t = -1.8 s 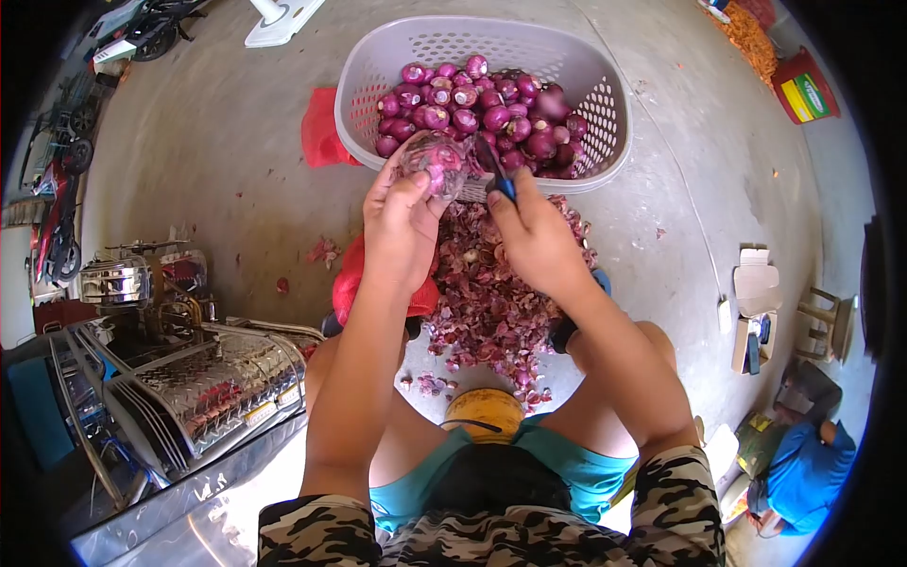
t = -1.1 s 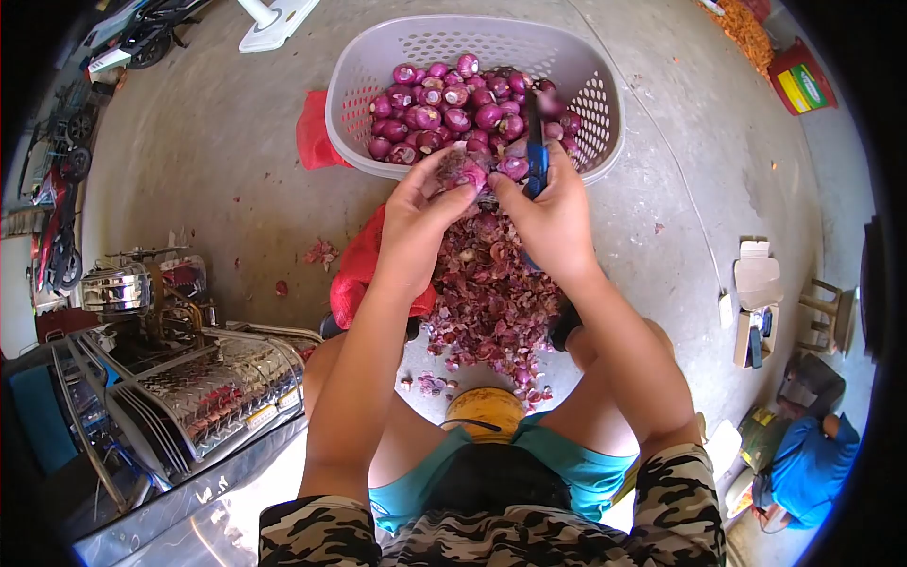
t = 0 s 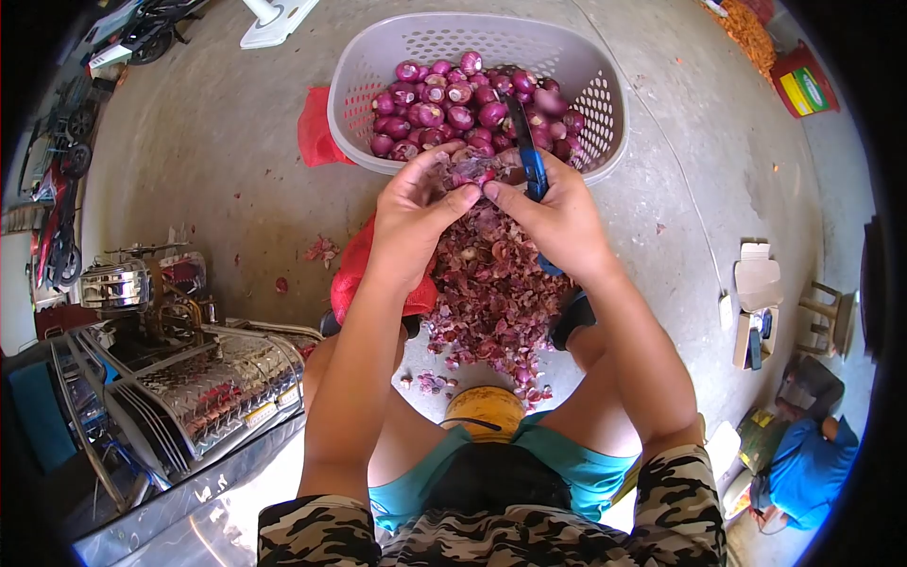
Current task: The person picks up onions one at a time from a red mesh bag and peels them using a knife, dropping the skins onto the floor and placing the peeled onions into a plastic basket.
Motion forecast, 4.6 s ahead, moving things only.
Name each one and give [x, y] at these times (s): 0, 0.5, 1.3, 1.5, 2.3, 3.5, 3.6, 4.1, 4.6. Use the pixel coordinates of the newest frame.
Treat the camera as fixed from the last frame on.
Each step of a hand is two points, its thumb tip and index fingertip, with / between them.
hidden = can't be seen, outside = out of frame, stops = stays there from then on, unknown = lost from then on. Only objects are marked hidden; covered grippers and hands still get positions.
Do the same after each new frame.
blue-handled knife: [533, 164] [526, 167] [547, 152] [517, 184] [519, 183] [524, 191] [514, 198] [522, 199] [531, 170]
small red onion: [463, 174] [460, 178] [438, 165] [442, 165] [464, 182] [455, 185] [456, 188] [466, 196] [472, 198]
left hand: [476, 188]/[460, 145] [479, 193]/[462, 149] [413, 157]/[426, 144] [403, 160]/[427, 151] [451, 171]/[455, 163] [451, 181]/[444, 159] [452, 182]/[445, 161] [475, 212]/[465, 170] [476, 224]/[471, 165]
right hand: [492, 190]/[499, 173] [494, 189]/[495, 182] [519, 171]/[528, 172] [504, 206]/[517, 199] [488, 198]/[509, 155] [507, 206]/[496, 194] [499, 210]/[492, 206] [506, 210]/[500, 208] [510, 181]/[511, 169]

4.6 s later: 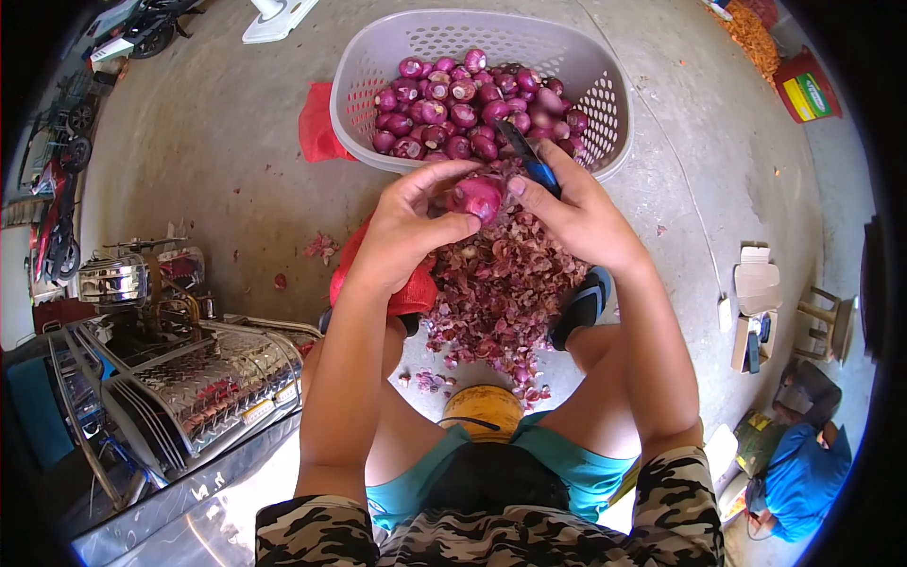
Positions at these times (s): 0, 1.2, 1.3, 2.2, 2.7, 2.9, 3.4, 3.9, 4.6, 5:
blue-handled knife: [537, 170] [541, 163] [544, 164] [543, 188] [502, 184] [506, 182] [509, 190] [505, 234] [510, 229] [503, 223]
small red onion: [476, 197] [478, 194] [479, 197] [455, 178] [453, 174] [450, 173] [438, 169] [466, 119] stops
left hand: [481, 224]/[476, 164] [466, 212]/[468, 146] [466, 213]/[473, 148] [446, 176]/[447, 144] [442, 179]/[442, 143] [441, 178]/[439, 140] [426, 160]/[425, 151] [380, 142]/[400, 137] [373, 240]/[377, 228] [391, 282]/[392, 271]
right hand: [516, 181]/[516, 168] [505, 180]/[506, 174] [505, 181]/[507, 180] [523, 215]/[522, 178] [493, 202]/[497, 177] [499, 192]/[504, 176] [510, 200]/[526, 192] [502, 244]/[519, 227] [522, 240]/[534, 231] [520, 239]/[529, 231]

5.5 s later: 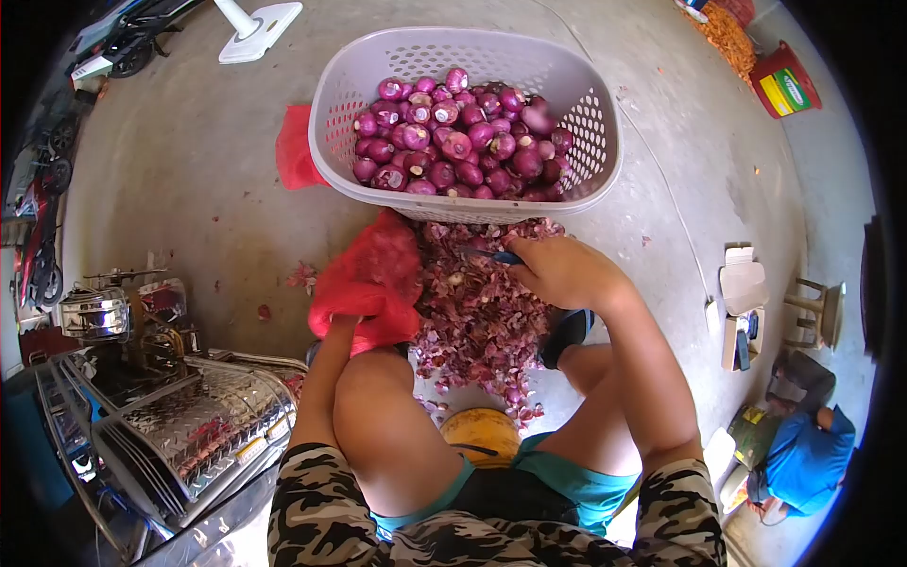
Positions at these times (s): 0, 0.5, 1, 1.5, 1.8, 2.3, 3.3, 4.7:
blue-handled knife: [505, 257] [512, 256] [493, 222] [496, 240] [476, 246] [471, 238] [456, 235] [473, 229]
large red onion: hidden hidden [325, 225] [411, 212] [418, 214] [411, 215] [404, 219] [420, 227]
left hand: [380, 293]/[378, 280] [373, 325]/[373, 308] [318, 252]/[309, 184] [408, 225]/[391, 172] [398, 223]/[397, 178] [385, 214]/[398, 174] [383, 211]/[398, 183] [421, 233]/[405, 184]
right hand: [519, 271]/[525, 259] [523, 270]/[530, 255] [504, 246]/[507, 226] [496, 264]/[495, 232] [477, 267]/[485, 243] [472, 261]/[479, 241] [457, 258]/[472, 243] [488, 243]/[483, 193]

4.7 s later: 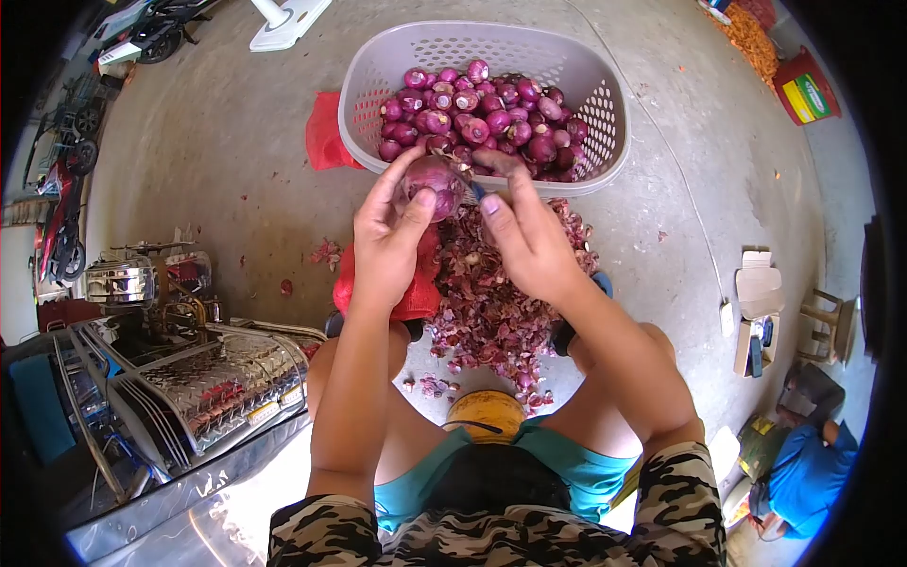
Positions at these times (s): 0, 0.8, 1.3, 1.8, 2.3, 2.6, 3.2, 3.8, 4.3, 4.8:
blue-handled knife: [476, 190] [481, 197] [470, 206] [486, 191] [462, 210] [463, 212] [473, 193] [466, 217] [473, 212] [470, 191]
large red onion: [431, 187] [435, 194] [436, 198] [429, 207] [423, 203] [420, 203] [410, 206] [415, 197] [429, 201] [434, 202]
left hand: [431, 191]/[420, 152] [447, 224]/[417, 170] [448, 221]/[424, 172] [425, 223]/[414, 174] [411, 214]/[407, 164] [406, 215]/[406, 164] [380, 215]/[392, 163] [423, 221]/[400, 163] [436, 230]/[419, 168] [430, 232]/[420, 167]
right hand: [487, 200]/[487, 161] [491, 195]/[479, 196] [480, 213]/[491, 190] [492, 190]/[488, 188] [470, 220]/[458, 178] [471, 220]/[455, 182] [476, 205]/[459, 182] [472, 232]/[458, 178] [480, 226]/[456, 184] [479, 208]/[459, 174]

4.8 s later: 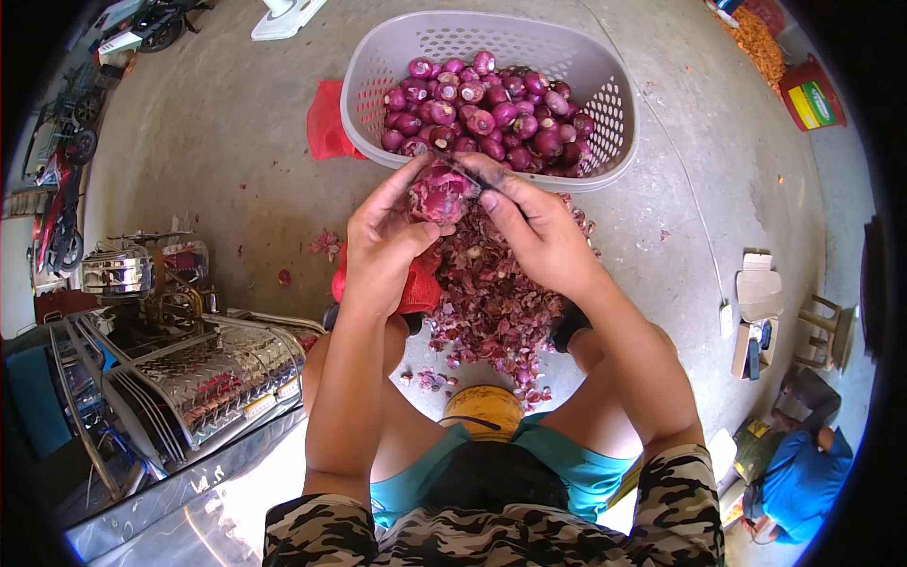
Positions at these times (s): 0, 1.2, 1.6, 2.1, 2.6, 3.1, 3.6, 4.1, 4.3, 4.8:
blue-handled knife: [479, 184] [483, 204] [472, 197] [496, 187] [464, 203] [466, 195] [467, 200] [460, 215] [472, 199] [469, 203]
large red onion: [441, 194] [433, 211] [431, 205] [417, 197] [426, 187] [438, 193] [442, 196] [435, 188] [397, 172] [430, 182]
left hand: [436, 226]/[426, 157] [408, 254]/[418, 147] [446, 204]/[434, 159] [389, 179]/[410, 156] [426, 190]/[411, 156] [460, 211]/[424, 165] [459, 216]/[429, 163] [457, 213]/[414, 150] [390, 189]/[367, 143] [405, 183]/[410, 147]
right hand: [488, 202]/[467, 166] [489, 215]/[465, 183] [479, 212]/[464, 179] [509, 198]/[516, 160] [470, 218]/[485, 198] [477, 210]/[482, 206] [481, 215]/[469, 216] [472, 228]/[459, 234] [482, 209]/[474, 210] [476, 219]/[491, 164]

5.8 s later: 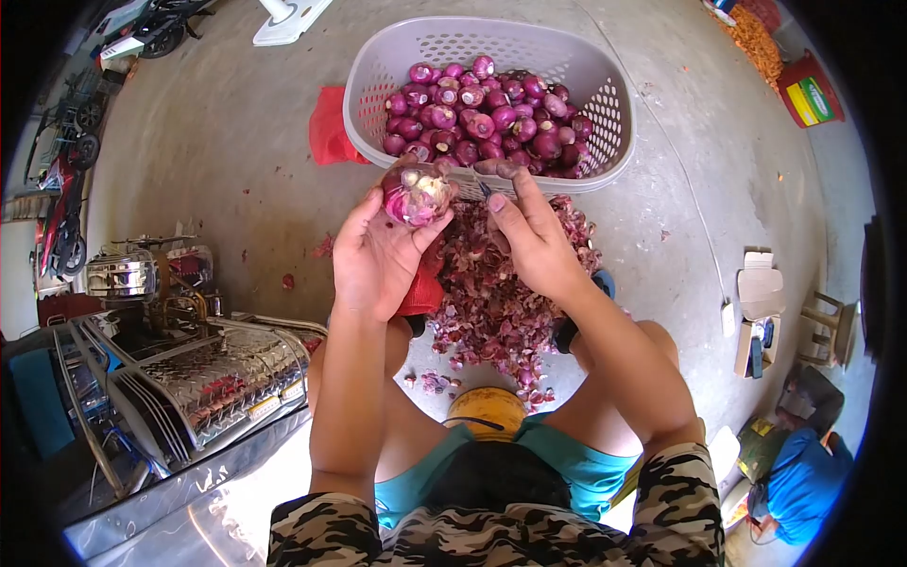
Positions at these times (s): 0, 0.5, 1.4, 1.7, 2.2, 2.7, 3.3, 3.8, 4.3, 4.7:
blue-handled knife: [488, 191] [496, 179] [505, 170] [513, 171] [500, 177] [463, 204] [479, 192] [485, 185] [479, 199] [468, 212]
large red onion: [417, 194] [434, 197] [454, 194] [448, 194] [446, 188] [427, 175] [431, 186] [431, 192] [426, 180] [419, 174]
left hand: [374, 185]/[412, 159] [408, 198]/[423, 166] [415, 190]/[439, 182] [414, 195]/[447, 185] [408, 195]/[432, 171] [419, 194]/[402, 160] [388, 185]/[416, 161] [385, 185]/[428, 167] [381, 180]/[425, 166] [383, 181]/[397, 153]
right hand: [492, 199]/[493, 173] [498, 188]/[500, 167] [492, 182]/[484, 176] [490, 186]/[484, 176] [507, 185]/[496, 168] [472, 222]/[484, 194] [489, 209]/[490, 179] [496, 191]/[482, 175] [493, 211]/[483, 183] [478, 228]/[478, 198]

